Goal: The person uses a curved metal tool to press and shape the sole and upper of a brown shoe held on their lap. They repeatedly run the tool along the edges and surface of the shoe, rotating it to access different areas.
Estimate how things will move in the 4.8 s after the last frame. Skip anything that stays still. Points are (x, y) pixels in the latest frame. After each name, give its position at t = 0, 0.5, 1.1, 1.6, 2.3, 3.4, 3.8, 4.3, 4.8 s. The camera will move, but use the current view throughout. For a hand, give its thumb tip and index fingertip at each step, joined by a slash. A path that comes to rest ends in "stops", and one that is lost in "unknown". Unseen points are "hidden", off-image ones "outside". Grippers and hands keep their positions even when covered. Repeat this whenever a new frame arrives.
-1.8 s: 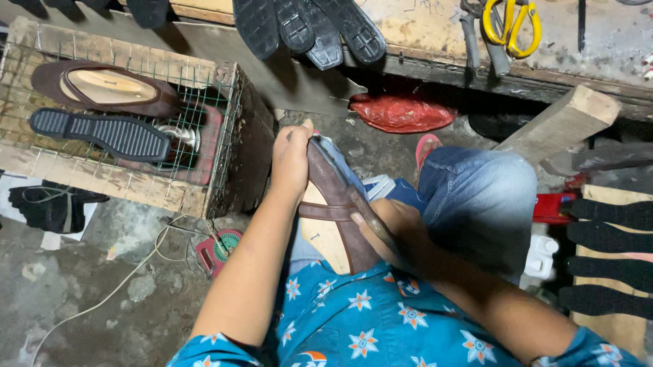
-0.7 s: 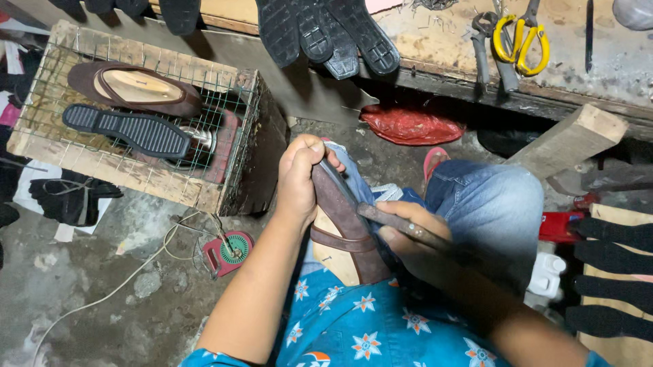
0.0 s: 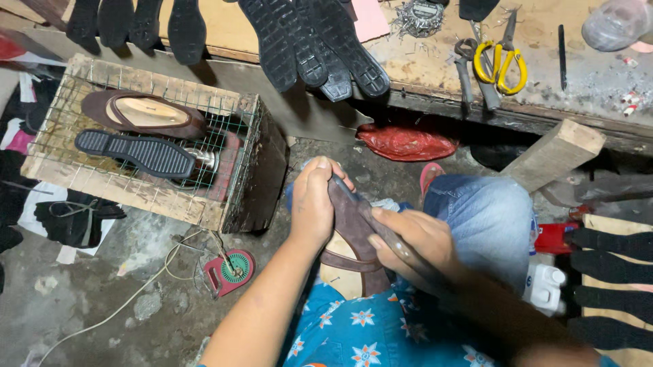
brown strapped shoe on wooden last: (352, 236) (358, 244) (363, 243) (372, 220) (361, 175) (368, 187) (349, 222) (316, 200) (314, 197)
curved metal cobbler's tool: (403, 251) (409, 248) (414, 257) (447, 212) (426, 225) (426, 223) (420, 276) (422, 274) (425, 238)
left hand: (323, 162)/(341, 176) (344, 172)/(359, 185) (344, 172)/(360, 187) (347, 161)/(372, 182) (342, 133)/(363, 150) (360, 202)/(349, 151) (317, 221)/(382, 235) (316, 202)/(349, 202) (312, 195)/(340, 193)
right hand: (371, 238)/(376, 207) (379, 238)/(388, 209) (384, 244)/(394, 218) (403, 209)/(422, 168) (386, 214)/(400, 179) (385, 228)/(405, 180) (391, 277)/(401, 241) (397, 276)/(397, 239) (386, 235)/(384, 203)

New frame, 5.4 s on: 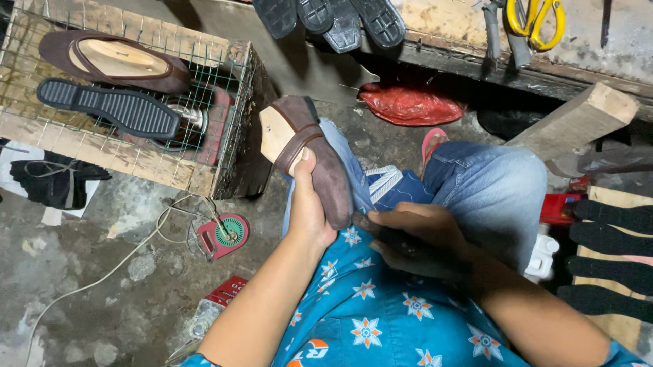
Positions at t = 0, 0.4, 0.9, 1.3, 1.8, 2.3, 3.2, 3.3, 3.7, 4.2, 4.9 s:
brown strapped shoe on wooden last: (309, 158) (310, 156) (313, 155) (312, 156) (317, 158) (323, 157) (330, 175) (332, 175) (335, 175) stops
curved metal cobbler's tool: (406, 243) (401, 245) (407, 247) (394, 242) (419, 217) (397, 210) (416, 248) (414, 248) (409, 233) stops
left hand: (303, 154)/(329, 148) (306, 154)/(322, 148) (293, 138)/(328, 135) (298, 141)/(330, 139) (288, 142)/(332, 147) (304, 154)/(354, 154) (294, 117)/(281, 115) (297, 117)/(282, 112) (311, 119)/(291, 110) (320, 117)/(300, 111) (318, 117)/(299, 111)
right hand: (378, 245)/(372, 215) (375, 243)/(360, 217) (377, 251)/(370, 212) (372, 238)/(363, 205) (383, 216)/(384, 174) (359, 213)/(382, 160) (393, 232)/(393, 211) (390, 219)/(384, 229) (383, 213)/(387, 193) (389, 221)/(377, 201) (386, 219)/(377, 194)

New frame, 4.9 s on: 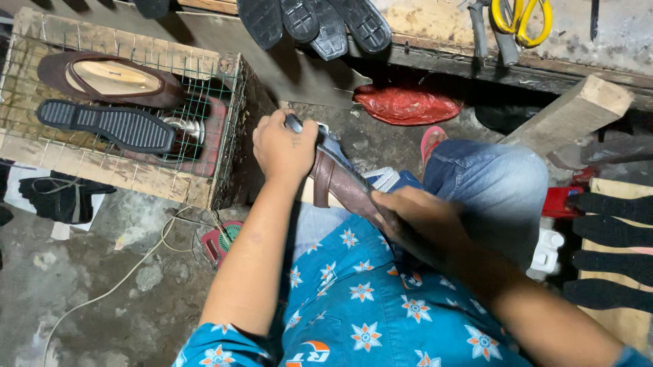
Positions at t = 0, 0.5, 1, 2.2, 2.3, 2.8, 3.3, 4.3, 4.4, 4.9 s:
brown strapped shoe on wooden last: (335, 179) (338, 180) (338, 180) (329, 182) (331, 182) (339, 186) (340, 185) (337, 185) (336, 190) (340, 199)
curved metal cobbler's tool: (410, 234) (412, 233) (395, 219) (397, 207) (405, 217) (386, 196) (389, 209) (378, 179) (384, 199) (385, 206)
left hand: (312, 123)/(294, 117) (315, 124)/(294, 116) (314, 125)/(295, 117) (294, 127)/(273, 120) (295, 128)/(275, 121) (315, 129)/(292, 117) (320, 129)/(299, 117) (306, 118)/(304, 118) (308, 120)/(310, 130) (315, 128)/(319, 146)
right hand: (384, 221)/(374, 197) (386, 220)/(375, 195) (384, 211)/(370, 189) (371, 214)/(373, 173) (378, 219)/(377, 183) (363, 198)/(358, 171) (373, 200)/(360, 178) (349, 181)/(353, 155) (359, 200)/(359, 173) (363, 208)/(364, 176)

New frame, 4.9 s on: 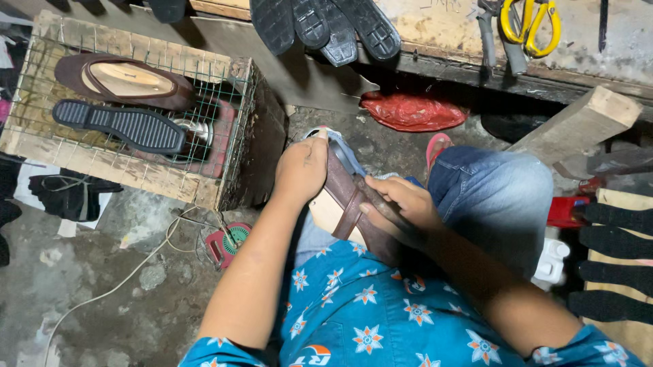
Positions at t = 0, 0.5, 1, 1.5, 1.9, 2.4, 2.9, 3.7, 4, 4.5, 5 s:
brown strapped shoe on wooden last: (345, 204) (349, 204) (352, 206) (353, 208) (351, 208) (353, 208) (352, 208) (328, 199) (323, 162) (327, 227) (321, 224)
curved metal cobbler's tool: (390, 212) (384, 199) (381, 189) (404, 198) (385, 192) (393, 202) (418, 209) (404, 200) (421, 193) (417, 209) (409, 210)
left hand: (322, 133)/(325, 151) (328, 134)/(330, 156) (333, 136)/(334, 156) (334, 139)/(335, 160) (336, 139)/(336, 160) (336, 138)/(336, 160) (346, 143)/(336, 160) (339, 116)/(330, 131) (326, 73)/(322, 90) (358, 154)/(350, 163) (351, 159)/(344, 162)
right hand: (368, 213)/(370, 181) (358, 195)/(362, 165) (356, 184)/(359, 155) (381, 198)/(384, 170) (359, 185)/(361, 157) (367, 196)/(368, 168) (392, 206)/(396, 179) (371, 209)/(370, 184) (386, 196)/(394, 168) (387, 217)/(392, 192) (375, 214)/(374, 197)

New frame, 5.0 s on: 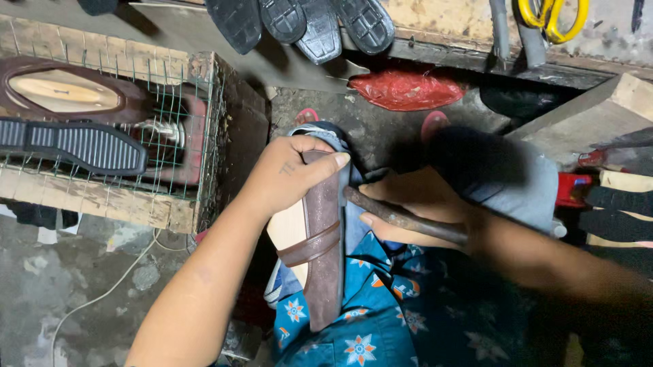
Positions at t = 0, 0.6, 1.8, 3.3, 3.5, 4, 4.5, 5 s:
brown strapped shoe on wooden last: (312, 236) (318, 238) (316, 229) (293, 262) (293, 262) (293, 258) (294, 254) (324, 198)
curved metal cobbler's tool: (406, 217) (400, 230) (400, 228) (402, 214) (394, 215) (400, 203) (398, 194) (466, 214)
left hand: (341, 164)/(334, 164) (350, 170)/(334, 160) (346, 152)/(341, 159) (319, 215)/(326, 190) (320, 215)/(324, 193) (318, 213)/(328, 191) (326, 210)/(333, 181) (334, 241)/(348, 154)
right hand: (370, 222)/(367, 203) (365, 223)/(361, 201) (363, 229)/(366, 216) (367, 221)/(364, 206) (361, 220)/(360, 214) (366, 212)/(366, 208) (365, 206)/(368, 202) (407, 227)/(424, 216)

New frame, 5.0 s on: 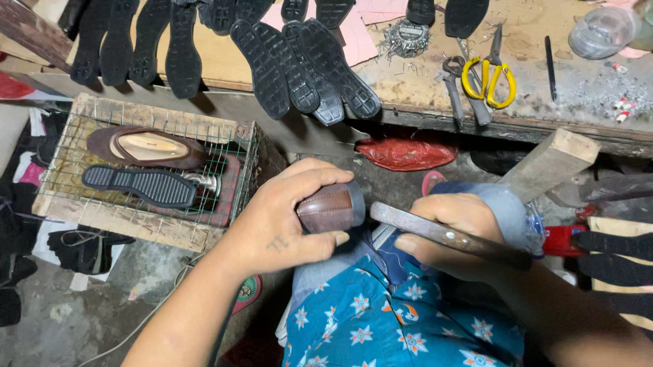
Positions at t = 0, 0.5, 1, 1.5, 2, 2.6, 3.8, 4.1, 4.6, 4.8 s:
brown strapped shoe on wooden last: (331, 209) (338, 231) (347, 252) (343, 265) (340, 271) (317, 223) (314, 208) (315, 208) (312, 204) (314, 201)
curved metal cobbler's tool: (451, 236) (437, 253) (457, 263) (457, 259) (429, 267) (442, 296) (394, 258) (398, 267) (398, 268) (381, 240)
left hand: (338, 243)/(348, 177) (346, 259)/(355, 200) (348, 279)/(363, 222) (348, 292)/(363, 238) (299, 274)/(277, 240) (305, 255)/(320, 220) (315, 223)/(315, 202) (312, 222)/(312, 203) (305, 219)/(308, 201) (309, 216)/(312, 199)
right hand: (402, 248)/(417, 241) (401, 264)/(408, 253) (410, 281)/(426, 268) (401, 284)/(424, 271) (386, 302)/(375, 241) (414, 311)/(417, 298) (366, 250)/(377, 252) (368, 261)/(379, 260) (368, 262)/(379, 262) (356, 237)/(368, 239)

